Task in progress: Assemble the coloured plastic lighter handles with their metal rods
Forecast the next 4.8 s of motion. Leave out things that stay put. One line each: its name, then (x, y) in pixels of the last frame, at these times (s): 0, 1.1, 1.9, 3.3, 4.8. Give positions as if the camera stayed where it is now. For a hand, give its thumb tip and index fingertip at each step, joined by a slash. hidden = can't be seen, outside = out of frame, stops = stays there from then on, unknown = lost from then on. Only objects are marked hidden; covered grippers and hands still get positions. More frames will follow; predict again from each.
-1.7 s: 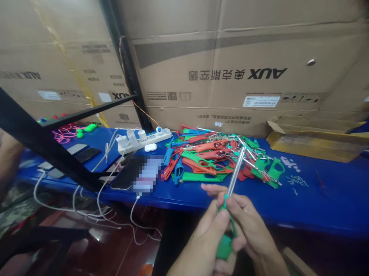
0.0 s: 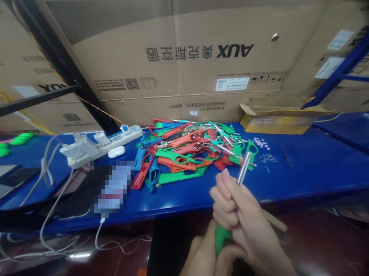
green lighter with metal rod: (231, 205) (238, 209) (196, 163) (182, 161) (182, 161)
small screw: (268, 169) (268, 169) (266, 170) (198, 199) (196, 198)
left hand: (238, 242)/(230, 219) (245, 235)/(240, 247) (199, 163)/(207, 163) (181, 161)/(193, 161) (182, 160)/(194, 158)
right hand: (224, 172)/(228, 200) (247, 168)/(238, 198) (268, 170)/(269, 174) (204, 195)/(202, 204) (202, 201)/(196, 202)

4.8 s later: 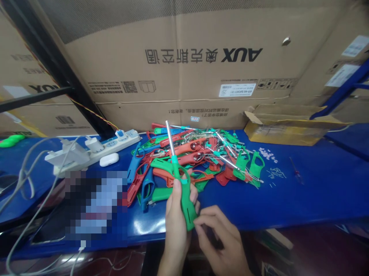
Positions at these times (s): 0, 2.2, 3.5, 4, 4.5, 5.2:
green lighter with metal rod: (179, 176) (136, 34) (140, 29) (133, 21) (130, 14) outside
screwdriver with red and purple handle: (296, 169) hidden outside outside outside outside
left hand: (179, 176)/(193, 172) (137, 43)/(145, 39) (141, 37)/(151, 33) (136, 30)/(147, 28) (133, 26)/(146, 24) (111, 7)/(127, 16)
right hand: (201, 227)/(194, 229) outside (227, 4)/(232, 11) unknown

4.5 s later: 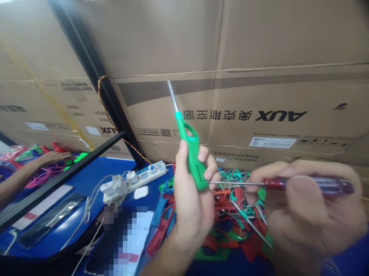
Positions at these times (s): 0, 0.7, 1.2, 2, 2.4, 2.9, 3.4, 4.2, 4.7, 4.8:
green lighter with metal rod: (187, 136) (175, 134) (193, 138) (188, 139) (200, 140) (200, 143) (207, 144) (196, 148) (199, 148) (200, 151)
screwdriver with red and purple handle: (274, 184) (261, 183) (276, 180) (271, 178) (288, 197) (275, 176) (280, 187) (309, 228) (310, 218) (314, 236)
left hand: (187, 140)/(199, 146) (176, 138)/(187, 152) (191, 143)/(205, 151) (186, 145)/(203, 154) (198, 146)/(213, 156) (198, 146)/(212, 153) (206, 146)/(221, 153) (192, 146)/(207, 156) (199, 149)/(213, 158) (200, 149)/(214, 161)
right hand: (282, 172)/(288, 176) (289, 180)/(293, 165) (304, 187)/(327, 143) (288, 178)/(335, 137) unknown

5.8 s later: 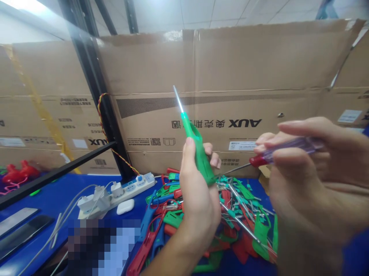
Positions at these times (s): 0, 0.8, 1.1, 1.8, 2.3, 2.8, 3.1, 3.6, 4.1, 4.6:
green lighter with metal rod: (193, 136) (205, 133) (226, 161) (186, 143) (208, 137) (225, 138) (228, 137) (189, 143) (211, 137) (210, 141)
screwdriver with red and purple handle: (257, 161) (285, 164) (278, 139) hidden hidden hidden hidden hidden hidden hidden
left hand: (191, 137)/(203, 144) (203, 137)/(220, 146) (229, 139)/(226, 136) (161, 132)/(179, 136) (198, 124)/(198, 127) unknown
right hand: (275, 138)/(292, 116) (297, 140)/(320, 134) (276, 124)/(270, 122) (199, 157)/(208, 161) (214, 149)/(220, 160) (222, 146)/(222, 149) (223, 144)/(220, 153) (194, 153)/(206, 166) (216, 145)/(223, 160) (215, 148)/(220, 161)

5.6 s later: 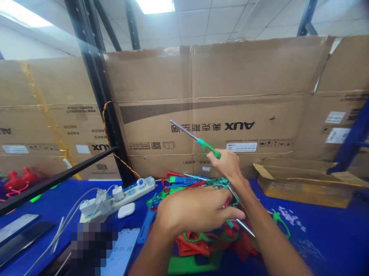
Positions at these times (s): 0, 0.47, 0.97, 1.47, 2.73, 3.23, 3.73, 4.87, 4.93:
green lighter with metal rod: (204, 145) (222, 129) (307, 157) (280, 174) hidden hidden hidden hidden hidden
red plastic handle shell: hidden hidden hidden hidden (216, 203) outside outside outside outside
metal rod with wires and green collar: hidden hidden hidden hidden hidden hidden hidden (212, 233) (212, 267)
left hand: (247, 215)/(227, 219) (249, 216)/(231, 216) (229, 205)/(220, 205) (212, 165)/(213, 167) (206, 207)/(204, 190) outside outside outside/(178, 267) outside/(201, 265)
right hand: (209, 152)/(213, 162) (223, 138)/(227, 150) (311, 144)/(323, 158) (295, 148)/(296, 147) (226, 218)/(222, 205) outside/(234, 266) outside (222, 253)/(214, 240) outside/(210, 262)

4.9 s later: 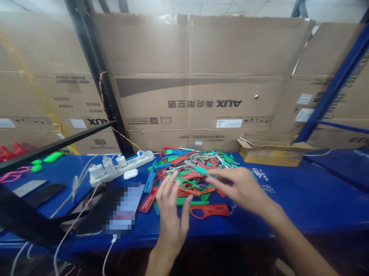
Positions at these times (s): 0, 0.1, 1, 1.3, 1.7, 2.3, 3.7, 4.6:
metal rod with wires and green collar: (202, 171) (201, 186) (191, 192) (196, 197) (193, 205) (184, 218) (186, 219) (187, 219)
left hand: (186, 198)/(180, 181) (193, 198)/(194, 179) (170, 197)/(170, 189) (184, 206)/(187, 198) (186, 213)/(190, 205) (182, 224)/(187, 215) (187, 221)/(190, 219) (185, 220)/(188, 218)
right hand: (208, 179)/(203, 176) (206, 191)/(200, 187) (218, 205)/(209, 204) (216, 201)/(212, 186) (215, 207)/(212, 203) (215, 214)/(213, 214) (214, 215)/(210, 216) (217, 224)/(209, 216)

